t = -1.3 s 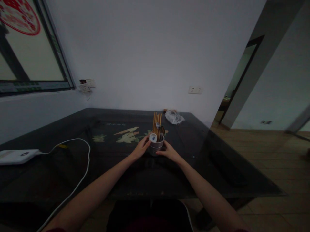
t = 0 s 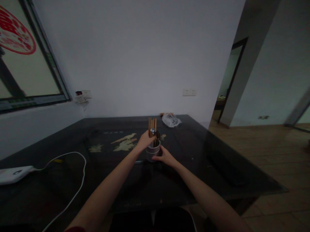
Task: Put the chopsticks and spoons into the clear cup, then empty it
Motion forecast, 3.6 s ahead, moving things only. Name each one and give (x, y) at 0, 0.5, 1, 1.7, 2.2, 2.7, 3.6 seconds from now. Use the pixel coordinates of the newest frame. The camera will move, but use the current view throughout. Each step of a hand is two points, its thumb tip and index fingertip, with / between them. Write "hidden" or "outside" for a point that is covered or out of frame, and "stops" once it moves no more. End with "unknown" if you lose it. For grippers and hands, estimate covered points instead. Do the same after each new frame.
bunch of chopsticks with metal spoon: (152, 131) (150, 132) (149, 130) (133, 121) (116, 136) (113, 147) (117, 147)
left hand: (155, 137)/(153, 134) (153, 136)/(153, 134) (151, 132)/(151, 132) (136, 117)/(138, 118) (117, 128)/(119, 129) (117, 143)/(117, 144) (122, 144)/(118, 145)

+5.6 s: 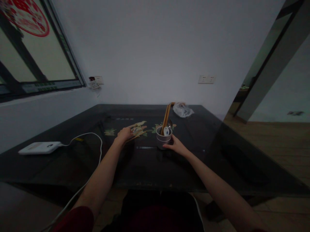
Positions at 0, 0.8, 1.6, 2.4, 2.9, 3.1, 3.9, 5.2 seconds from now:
bunch of chopsticks with metal spoon: hidden (132, 135) (131, 135) (132, 138) (131, 136) (131, 136) (131, 135) (126, 139)

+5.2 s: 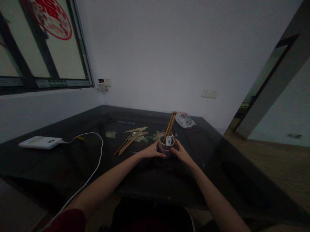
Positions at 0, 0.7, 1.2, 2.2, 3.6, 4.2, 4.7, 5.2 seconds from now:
bunch of chopsticks with white spoon: (169, 131) (169, 131) (169, 131) (171, 129) (170, 110) (151, 127) (148, 131) (143, 134)
left hand: (166, 158)/(166, 140) (168, 158)/(167, 140) (167, 157)/(167, 140) (168, 157)/(167, 139) (160, 140)/(151, 118) (142, 145)/(143, 132) (140, 141)/(142, 135) (143, 137)/(141, 142)
right hand: (170, 149)/(170, 138) (171, 139)/(169, 135) (166, 143)/(162, 135) (167, 132)/(164, 133) (164, 107)/(165, 110) (149, 124)/(149, 126) (146, 125)/(146, 128) (144, 130)/(144, 133)

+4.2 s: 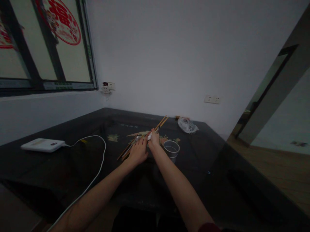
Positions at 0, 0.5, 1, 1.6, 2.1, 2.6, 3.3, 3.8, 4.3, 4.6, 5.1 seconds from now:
bunch of chopsticks with metal spoon: (128, 149) (128, 149) (128, 149) (128, 149) (128, 149) (128, 149) (128, 149) (128, 149) (128, 149) (128, 149) (139, 147)
bunch of chopsticks with white spoon: (155, 131) (151, 136) (147, 138) (146, 145) (145, 146) (144, 148) (144, 148) (144, 149) (142, 149) stops
left hand: (146, 151)/(147, 137) (143, 146)/(145, 139) (148, 142)/(145, 148) (146, 146)/(144, 152) (140, 146)/(139, 148) (139, 147)/(137, 149) (138, 146)/(134, 147) (139, 145)/(137, 147) (140, 143)/(139, 145) stops
right hand: (153, 128)/(153, 130) (149, 129)/(150, 133) (148, 135)/(148, 137) (145, 145)/(149, 142) (143, 146)/(147, 142) (143, 144)/(144, 141) (144, 147)/(146, 141) (144, 147)/(146, 141) (139, 145)/(142, 141) (139, 146)/(140, 141) (139, 146)/(138, 143)

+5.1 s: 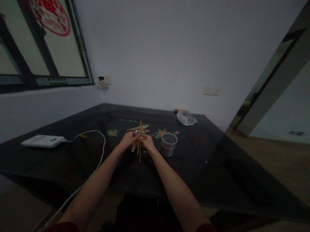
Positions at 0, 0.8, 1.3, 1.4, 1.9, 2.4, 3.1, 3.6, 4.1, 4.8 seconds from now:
left hand: (138, 136)/(138, 138) (134, 139)/(131, 141) (136, 138)/(134, 139) (139, 139)/(137, 140) (143, 143)/(140, 144) (141, 147)/(140, 148) (135, 136)/(133, 137) (134, 139)/(130, 139) (134, 139)/(130, 138) (136, 138)/(136, 139)
right hand: (138, 139)/(137, 136) (143, 142)/(144, 136) (144, 142)/(143, 139) (144, 142)/(144, 139) (147, 142)/(145, 141) (146, 141)/(145, 141) (144, 140)/(143, 139) stops

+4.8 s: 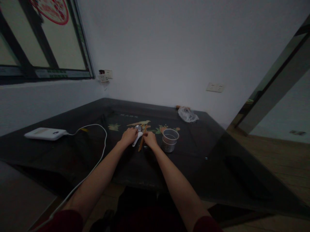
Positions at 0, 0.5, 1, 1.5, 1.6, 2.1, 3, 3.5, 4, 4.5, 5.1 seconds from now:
left hand: (138, 133)/(137, 134) (138, 134)/(139, 134) (138, 135)/(137, 133) (137, 136)/(135, 137) (137, 136)/(135, 137) (131, 133)/(130, 133) (134, 136)/(132, 134) (135, 135)/(132, 133) (134, 134)/(134, 131) (144, 136)/(141, 135) (143, 136)/(139, 138)
right hand: (144, 137)/(142, 135) (146, 137)/(143, 135) (146, 136)/(144, 135) (146, 136)/(144, 135) (146, 136)/(144, 135) (146, 137)/(143, 135) (146, 137)/(143, 135) (137, 138)/(135, 136) (137, 137)/(138, 133) (148, 135)/(148, 133) (148, 136)/(147, 135)

